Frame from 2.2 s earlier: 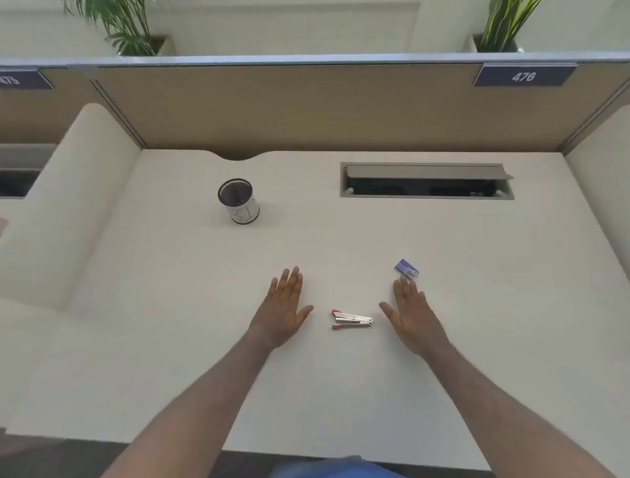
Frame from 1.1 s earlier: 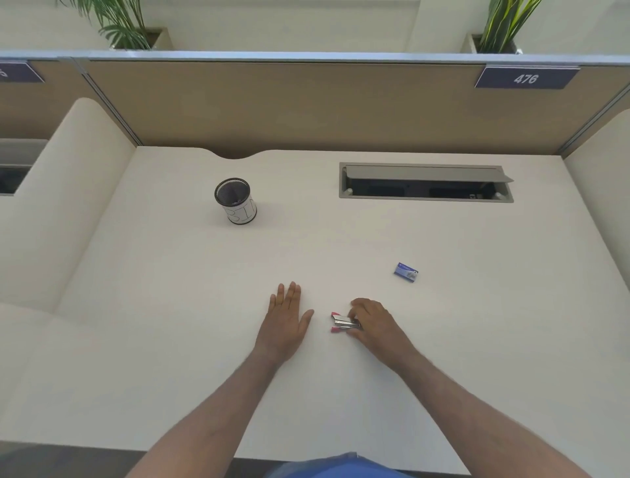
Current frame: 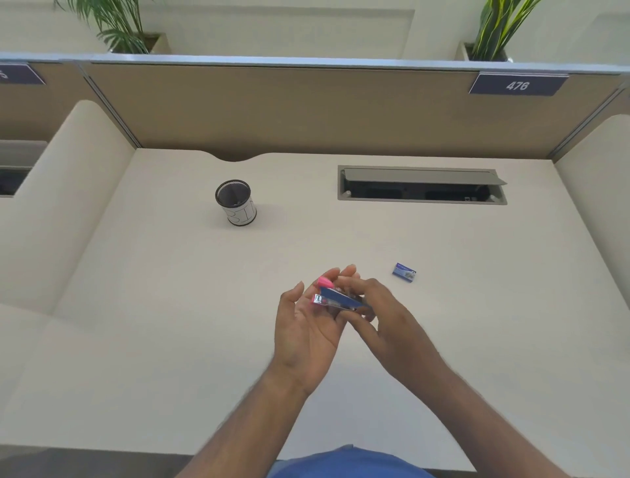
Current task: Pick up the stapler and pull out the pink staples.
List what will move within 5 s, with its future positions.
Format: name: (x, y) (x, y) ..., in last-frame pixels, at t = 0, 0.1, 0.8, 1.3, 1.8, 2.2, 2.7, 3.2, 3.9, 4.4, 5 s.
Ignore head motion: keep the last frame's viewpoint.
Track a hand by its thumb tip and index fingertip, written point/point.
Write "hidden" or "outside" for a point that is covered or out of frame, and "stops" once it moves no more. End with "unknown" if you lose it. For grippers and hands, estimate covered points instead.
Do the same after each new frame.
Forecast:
small metal stapler with pink tips: (341, 298) (345, 292) (339, 297) (341, 293) (372, 290) (364, 288) (346, 301) (349, 302) (354, 298) (342, 294) (308, 295)
left hand: (310, 279)/(340, 273) (323, 284)/(343, 275) (328, 297)/(334, 293) (333, 291)/(331, 285) (324, 286)/(323, 280) (322, 283)/(323, 278) (340, 300)/(339, 292) (343, 303)/(341, 292) (332, 285)/(329, 280) (307, 272)/(318, 262) (278, 260)/(312, 238)
right hand: (348, 311)/(339, 281) (353, 306)/(345, 276) (341, 307)/(339, 294) (346, 297)/(352, 281) (408, 276)/(415, 263) (378, 278)/(388, 288) (335, 292)/(357, 303) (359, 295)/(358, 305) (391, 301)/(382, 319) (362, 303)/(356, 316) (339, 332)/(317, 303)

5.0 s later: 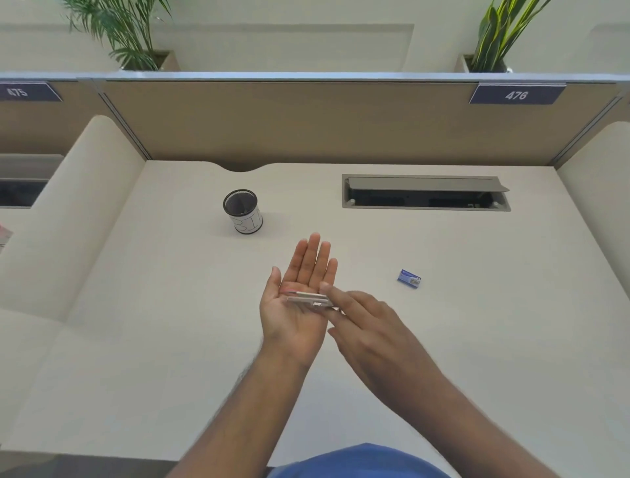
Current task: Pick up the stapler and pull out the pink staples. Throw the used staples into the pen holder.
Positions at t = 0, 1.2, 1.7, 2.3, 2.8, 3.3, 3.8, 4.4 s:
small metal stapler with pink tips: (315, 301) (338, 278) (343, 281) (342, 282) (338, 299) (334, 303) (329, 295) (329, 294)
tiny loose used staples: hidden (310, 294) (308, 295) (279, 302) (257, 282) (220, 216) hidden hidden
left hand: (285, 266)/(318, 245) (289, 263)/(331, 256) (284, 263)/(331, 255) (257, 274)/(297, 266) (233, 253)/(274, 244) (186, 191)/(229, 183) (194, 156)/(224, 166) (222, 156)/(230, 164)
right hand: (346, 336)/(324, 308) (342, 317)/(335, 296) (351, 300)/(352, 302) (353, 291)/(355, 294) (347, 305)/(347, 308) (344, 309)/(341, 311) (339, 306)/(337, 308) (338, 306)/(335, 307)

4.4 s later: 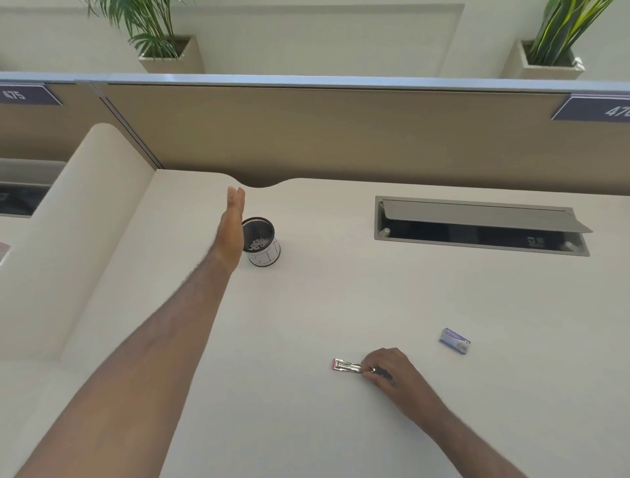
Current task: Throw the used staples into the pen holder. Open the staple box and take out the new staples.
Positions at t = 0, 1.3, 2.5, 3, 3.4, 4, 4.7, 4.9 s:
small metal stapler with pink tips: (357, 368) (391, 429) (398, 448) stops
small blue staple box: (455, 341) (455, 341) (399, 373) (378, 396) (369, 398) stops
left hand: (233, 187)/(244, 189) (347, 405)/(348, 392) (373, 379)/(371, 376) (368, 397)/(363, 400) (361, 399)/(356, 403) (369, 404)/(353, 401) (373, 404)/(352, 406) (372, 404)/(350, 406)
right hand: (366, 372)/(363, 374) (388, 418)/(390, 398) (402, 386)/(401, 369) (380, 410)/(379, 392) (382, 421)/(382, 392) (392, 410)/(387, 406) (393, 402)/(395, 405) (394, 403)/(395, 403)

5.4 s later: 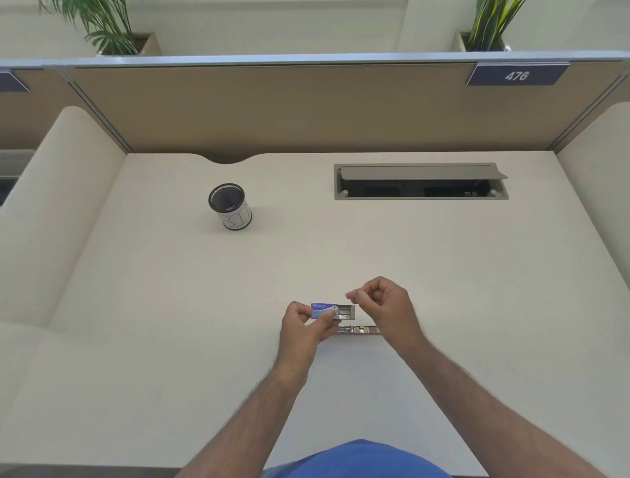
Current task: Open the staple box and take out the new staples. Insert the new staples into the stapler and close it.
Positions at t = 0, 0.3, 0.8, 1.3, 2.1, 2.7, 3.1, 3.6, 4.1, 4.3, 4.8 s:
small metal stapler with pink tips: (358, 330) (358, 330) (358, 330) (358, 330) (358, 330) (358, 330) (356, 321) (357, 319) (355, 313) (352, 313) (350, 310)
small blue staple box: (331, 311) (330, 308) (330, 306) (327, 298) (336, 302) (390, 275) (421, 268) stops
strip of new silver staples: (356, 297) (371, 296) hidden hidden hidden hidden hidden hidden (394, 295) (390, 293) (372, 298)
left hand: (331, 310)/(317, 313) (330, 307)/(315, 312) (331, 306)/(316, 310) (342, 303)/(317, 284) (342, 317)/(330, 283) (329, 325)/(320, 306) (324, 335)/(321, 326) (324, 330)/(323, 323) (327, 323)/(326, 319) (325, 324)/(323, 318) (325, 321)/(323, 314)
right hand: (358, 294)/(361, 299) (376, 300)/(362, 294) (351, 303)/(354, 314) (347, 304)/(349, 316) (336, 308)/(345, 307) (385, 278)/(399, 284) (417, 272)/(432, 280) (420, 278)/(433, 278) (389, 305)/(388, 296) (382, 304)/(384, 299) (372, 297)/(369, 300)

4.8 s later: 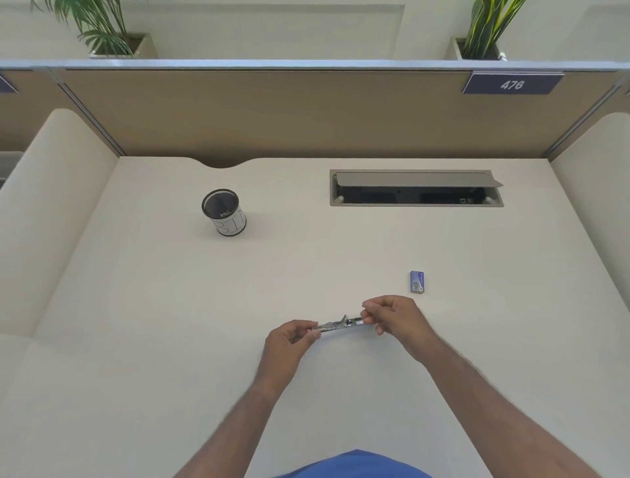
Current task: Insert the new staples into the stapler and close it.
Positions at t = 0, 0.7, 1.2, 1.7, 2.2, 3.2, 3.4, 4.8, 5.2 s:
small metal stapler with pink tips: (345, 323) (345, 320) (339, 318) (341, 317) (341, 299) (334, 291) (346, 287) (339, 296) (341, 298)
strip of new silver staples: (367, 309) (358, 295) (336, 315) (336, 318) (335, 301) hidden hidden hidden hidden
left hand: (319, 331)/(317, 325) (322, 328)/(320, 321) (325, 323)/(323, 314) (324, 324)/(324, 316) (322, 308)/(321, 299) (320, 291)/(322, 283) (316, 290)/(319, 281) (322, 305)/(313, 277) (323, 308)/(325, 282)
right hand: (367, 307)/(364, 310) (360, 297)/(360, 295) (340, 317)/(339, 314) (342, 321)/(340, 317) (346, 297)/(347, 293) (350, 289)/(337, 284) (360, 299)/(360, 275) (343, 305)/(336, 283) (346, 304)/(337, 286)

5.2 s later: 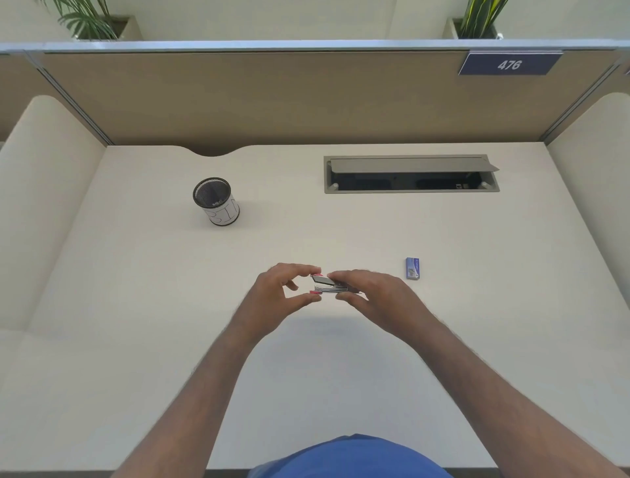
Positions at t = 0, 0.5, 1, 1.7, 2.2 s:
small metal stapler with pink tips: (335, 285) (333, 287) (333, 290) (333, 325) (330, 332)
left hand: (318, 295)/(319, 269) (316, 298)/(316, 274) (316, 302)/(317, 275) (322, 332)/(321, 315) (318, 340)/(317, 326)
right hand: (341, 291)/(331, 273) (342, 293)/(331, 279) (342, 297)/(332, 281) (348, 334)/(341, 327) (343, 334)/(338, 329)

